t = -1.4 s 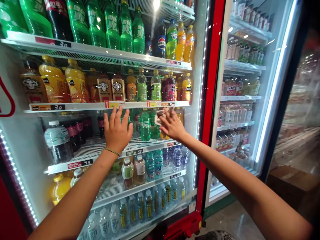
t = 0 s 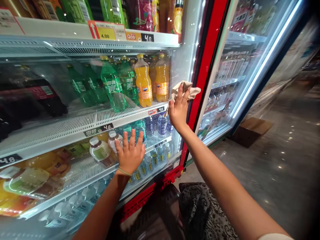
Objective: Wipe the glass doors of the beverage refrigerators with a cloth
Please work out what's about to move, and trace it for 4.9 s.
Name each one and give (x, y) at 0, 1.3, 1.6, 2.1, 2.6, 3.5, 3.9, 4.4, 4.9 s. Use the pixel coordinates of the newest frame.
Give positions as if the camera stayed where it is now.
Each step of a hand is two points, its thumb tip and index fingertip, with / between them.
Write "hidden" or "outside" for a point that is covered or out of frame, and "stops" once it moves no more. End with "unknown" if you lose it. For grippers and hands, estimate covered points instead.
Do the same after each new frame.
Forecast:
small off-white cleaning cloth: (186, 91) (162, 135) (181, 126) (179, 135) (159, 152) (169, 144) (147, 146) (111, 168) (79, 129)
right hand: (169, 101)/(180, 85) (162, 144)/(159, 138) (176, 134)/(176, 129) (178, 138)/(178, 136) (161, 153)/(159, 153) (166, 150)/(166, 144) (146, 154)/(140, 151) (116, 176)/(104, 176) (86, 139)/(80, 133)

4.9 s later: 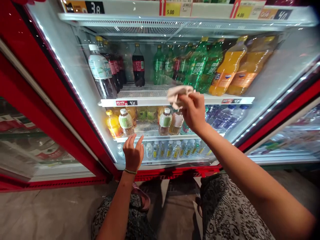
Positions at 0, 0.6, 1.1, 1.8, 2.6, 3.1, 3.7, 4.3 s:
small off-white cleaning cloth: (178, 95) (143, 147) (127, 129) (107, 141) (155, 93) (156, 163) (183, 111) (183, 146)
left hand: (141, 145)/(142, 137) (129, 146)/(132, 136) (108, 146)/(111, 137) (96, 156)/(96, 145) (125, 150)/(127, 140) (135, 153)/(140, 145) (151, 145)/(157, 138) (161, 146)/(168, 141)
right hand: (180, 104)/(177, 98) (150, 142)/(147, 143) (122, 140)/(121, 140) (113, 146)/(99, 145) (149, 108)/(146, 97) (156, 167)/(154, 169) (172, 121)/(172, 116) (181, 150)/(177, 151)

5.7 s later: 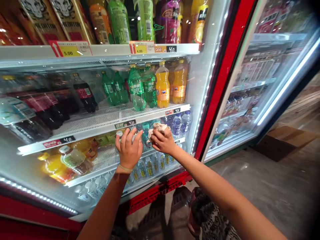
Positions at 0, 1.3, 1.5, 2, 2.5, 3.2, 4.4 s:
small off-white cleaning cloth: (158, 130) (170, 117) (165, 122) (171, 115) (161, 124) (168, 119) (178, 109)
left hand: (139, 140)/(143, 131) (139, 135)/(141, 119) (140, 135)/(141, 119) (141, 136)/(141, 121) stops
right hand: (154, 139)/(150, 134) (162, 119)/(167, 125) (161, 122)/(165, 127) (166, 121)/(163, 117) (156, 125)/(157, 123) (162, 122)/(159, 123) (174, 121)/(166, 111)

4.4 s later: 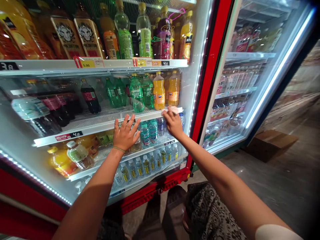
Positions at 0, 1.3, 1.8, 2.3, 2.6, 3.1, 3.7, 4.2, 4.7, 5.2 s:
small off-white cleaning cloth: (171, 111) (189, 141) (169, 161) (168, 165) (189, 152) (162, 164) (167, 159) (152, 143) (136, 152) (167, 106)
left hand: (138, 132)/(140, 120) (160, 155)/(166, 147) (156, 163)/(162, 154) (147, 172)/(154, 164) (147, 173)/(155, 166) (138, 179)/(146, 171) (144, 173)/(152, 166) (125, 166)/(130, 161) (118, 151)/(120, 144) (128, 147)/(130, 139)
right hand: (168, 121)/(161, 112) (187, 143)/(187, 141) (168, 165)/(166, 161) (172, 163)/(171, 161) (187, 153)/(188, 150) (163, 170)/(160, 166) (165, 164)/(162, 159) (152, 148)/(146, 148) (140, 155)/(128, 157) (170, 110)/(167, 105)

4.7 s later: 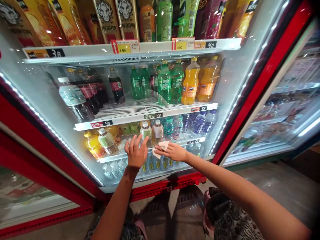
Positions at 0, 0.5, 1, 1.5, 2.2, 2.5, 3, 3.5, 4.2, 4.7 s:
small off-white cleaning cloth: (161, 147) (206, 100) (214, 111) (204, 106) (222, 113) (193, 127) (203, 142) (231, 114) (212, 145) (213, 145)
left hand: (145, 145)/(147, 138) (155, 142)/(158, 134) (164, 139)/(168, 131) (166, 139)/(169, 131) (169, 143)/(173, 135) (173, 144)/(178, 136) (173, 146)/(179, 139) (174, 147)/(179, 139) (193, 154)/(200, 150) (195, 154)/(201, 150)
right hand: (165, 151)/(154, 152) (209, 105)/(207, 99) (205, 123)/(207, 112) (204, 114)/(201, 108) (221, 116)/(219, 112) (191, 128)/(186, 130) (208, 145)/(204, 145) (228, 120)/(229, 114) (210, 150)/(210, 144) (211, 151)/(214, 143)

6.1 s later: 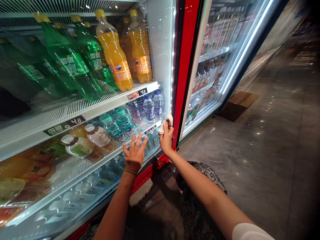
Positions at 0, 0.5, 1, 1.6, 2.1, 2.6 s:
small off-white cleaning cloth: (166, 123) (169, 128) (171, 126) (171, 124) (168, 125) (174, 121)
right hand: (162, 134)/(166, 123) (163, 137)/(169, 126) (164, 135)/(170, 123) (165, 136)/(169, 122) (165, 136)/(166, 123) (170, 125)/(171, 122)

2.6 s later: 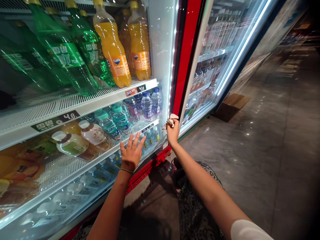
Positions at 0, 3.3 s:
left hand: (140, 147)/(145, 137) (142, 156)/(148, 147)

